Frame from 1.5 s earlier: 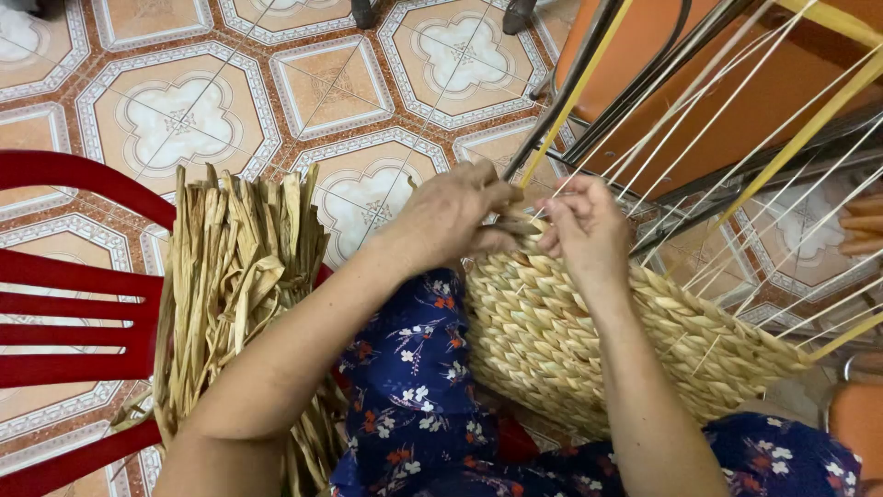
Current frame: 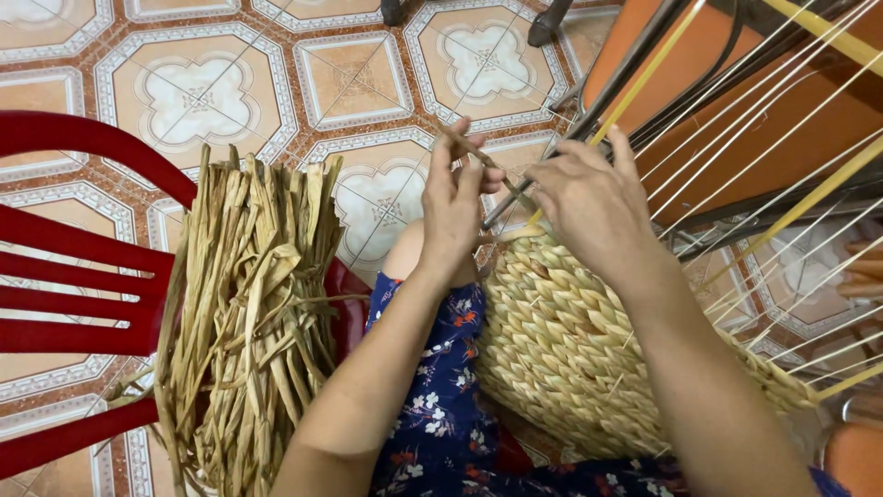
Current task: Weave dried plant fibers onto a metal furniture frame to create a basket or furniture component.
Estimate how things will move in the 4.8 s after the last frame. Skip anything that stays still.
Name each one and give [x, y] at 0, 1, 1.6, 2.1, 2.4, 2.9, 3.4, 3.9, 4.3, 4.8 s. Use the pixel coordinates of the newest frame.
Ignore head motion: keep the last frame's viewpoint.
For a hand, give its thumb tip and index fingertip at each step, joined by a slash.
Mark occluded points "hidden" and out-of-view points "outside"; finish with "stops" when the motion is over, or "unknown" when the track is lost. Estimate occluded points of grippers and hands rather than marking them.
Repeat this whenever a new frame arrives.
woven basket on yellow metal frame: [607, 342] [616, 338] [622, 344] [622, 351] [626, 357] [629, 353] [620, 346] [604, 336] [605, 338] [614, 353]
short dried fiber strand: [490, 166] [498, 160] [509, 164] [541, 236] [562, 285] [523, 309] [552, 292] [557, 284] stops
long dried fiber strand: hidden hidden hidden hidden hidden hidden hidden hidden [201, 245] [305, 214]
left hand: [472, 159]/[462, 122] [524, 202]/[534, 198] [536, 190]/[554, 203] [534, 219]/[534, 201] [537, 227]/[549, 213] [563, 220]/[566, 212] [577, 214]/[584, 213] [226, 184]/[222, 177] [209, 215]/[203, 214] [312, 213]/[324, 211]
right hand: [533, 200]/[531, 180] [535, 158]/[528, 142] [573, 209]/[606, 175] [565, 267]/[561, 257] [505, 306]/[498, 290] [573, 240]/[568, 236] [600, 253]/[612, 257] [595, 263]/[603, 270] [592, 264]/[599, 268] [597, 267]/[604, 261]

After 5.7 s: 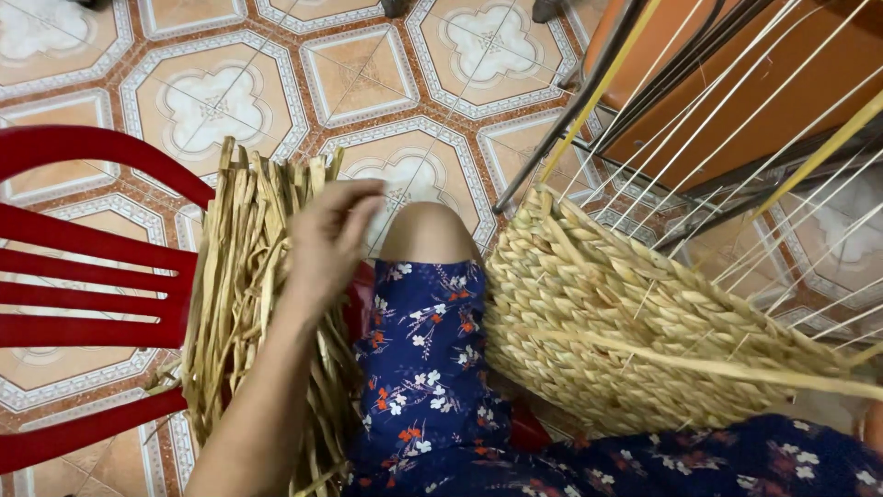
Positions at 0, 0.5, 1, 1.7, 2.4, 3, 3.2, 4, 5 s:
short dried fiber strand: [568, 248] [546, 270] [539, 269] [614, 216] [596, 232] hidden hidden hidden hidden
long dried fiber strand: hidden hidden [681, 280] [707, 299] [717, 316] [680, 296] [690, 346] [717, 272] [670, 285]
left hand: [378, 206]/[380, 193] [551, 203]/[547, 189] [537, 216]/[532, 207] [570, 221]/[572, 213] [578, 214]/[583, 208] [585, 197]/[582, 177] [570, 187]/[566, 179] [578, 216]/[567, 206] [583, 214]/[588, 207]

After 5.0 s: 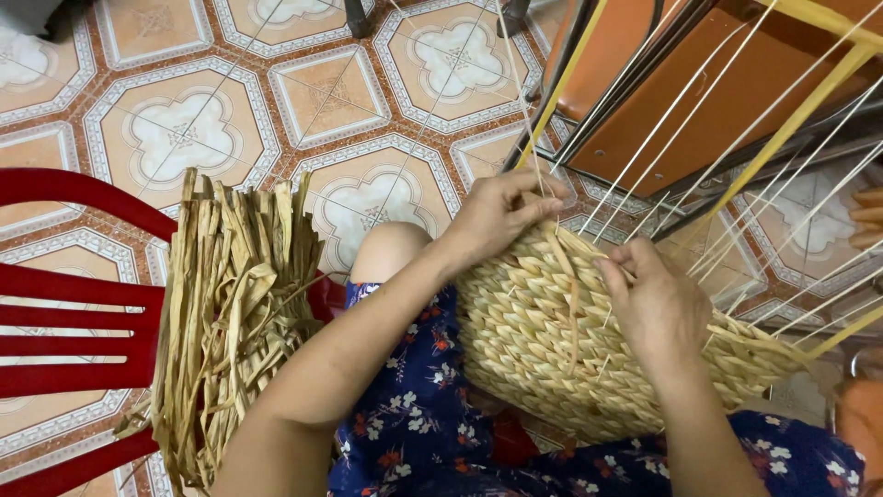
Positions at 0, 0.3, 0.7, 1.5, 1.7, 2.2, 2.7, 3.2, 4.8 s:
woven basket on yellow metal frame: [602, 331] [600, 331] [601, 333] [597, 329] [600, 329] [601, 312] [589, 311] [595, 309] [617, 324]
long dried fiber strand: [648, 283] [660, 293] [571, 269] [598, 297] [591, 302] [595, 283] [595, 283] [595, 283] [595, 298]
left hand: [560, 217]/[565, 209] [574, 212]/[568, 196] [571, 215]/[573, 214] [580, 215]/[589, 208] [578, 230]/[585, 235] [430, 193]/[437, 175] [207, 252]/[204, 255] [203, 246]/[207, 250] [581, 228]/[575, 218]
right hand: [601, 266]/[622, 269] [566, 306]/[568, 287] [579, 294]/[583, 269] [607, 252]/[614, 238] [630, 266]/[643, 261] [640, 264]/[652, 274] stops

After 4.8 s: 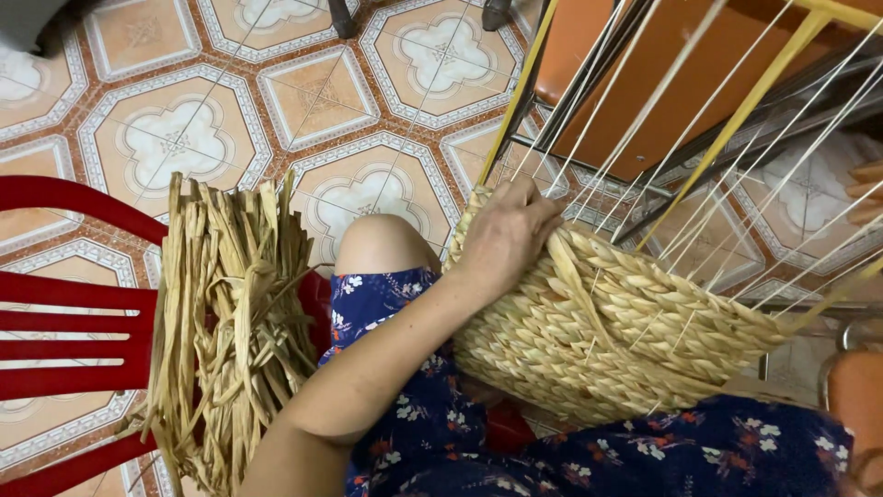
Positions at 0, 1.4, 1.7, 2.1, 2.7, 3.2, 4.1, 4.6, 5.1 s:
long dried fiber strand: [579, 290] [645, 219] [692, 220] [625, 262] hidden hidden hidden hidden hidden
long dried fiber strand: hidden hidden hidden [596, 303] [589, 278] [641, 226] [664, 270] [669, 283] [614, 275]
left hand: [560, 221]/[554, 211] [572, 231]/[559, 225] [560, 227]/[556, 226] [569, 226]/[565, 234] [580, 225]/[578, 208] [598, 240]/[580, 235] [601, 239]/[601, 237] [599, 225]/[598, 213] [602, 217]/[601, 220]

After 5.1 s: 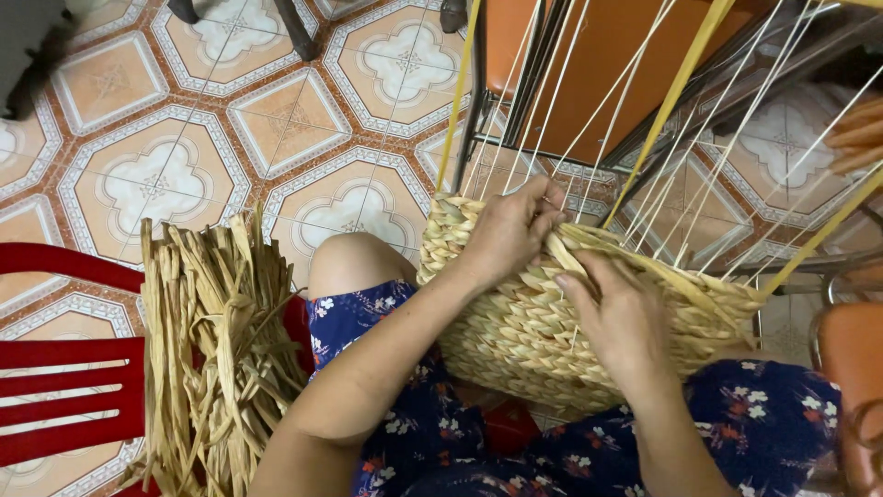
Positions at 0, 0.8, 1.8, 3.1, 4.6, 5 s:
long dried fiber strand: [579, 265] [638, 273] [635, 262] [739, 139] [694, 278] [742, 233]
left hand: [558, 210]/[559, 212] [570, 231]/[559, 234] [578, 221]/[588, 211] [596, 216]/[586, 227] [601, 258]/[628, 237] [611, 249]/[610, 245]
right hand: [568, 279]/[584, 263] [596, 222]/[594, 203] [635, 271]/[658, 270] [631, 220]/[639, 202] [671, 323]/[686, 312] [703, 294]/[695, 286]

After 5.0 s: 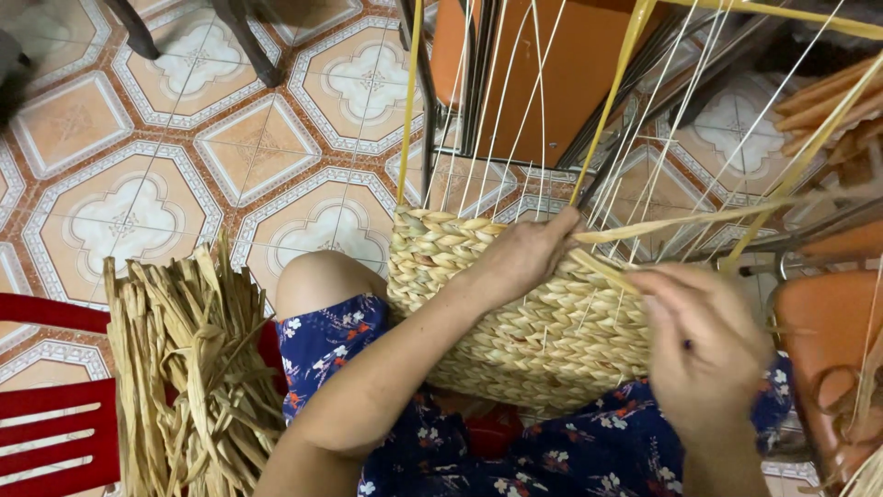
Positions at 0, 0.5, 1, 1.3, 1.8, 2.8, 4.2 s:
long dried fiber strand: [690, 220] [694, 203] [632, 266] [661, 289] [654, 285] [642, 277] [652, 274]
left hand: [571, 244]/[571, 240] [583, 230]/[579, 235] [595, 246]/[597, 249] [590, 233]/[591, 241] [586, 247]/[580, 247] [588, 237]/[590, 227] [612, 257]/[622, 259]
right hand: [649, 281]/[643, 274] [653, 243]/[642, 240] [645, 281]/[655, 273] [618, 309]/[629, 296] [620, 246]/[613, 230] [658, 299]/[671, 294] [677, 290]/[688, 278]

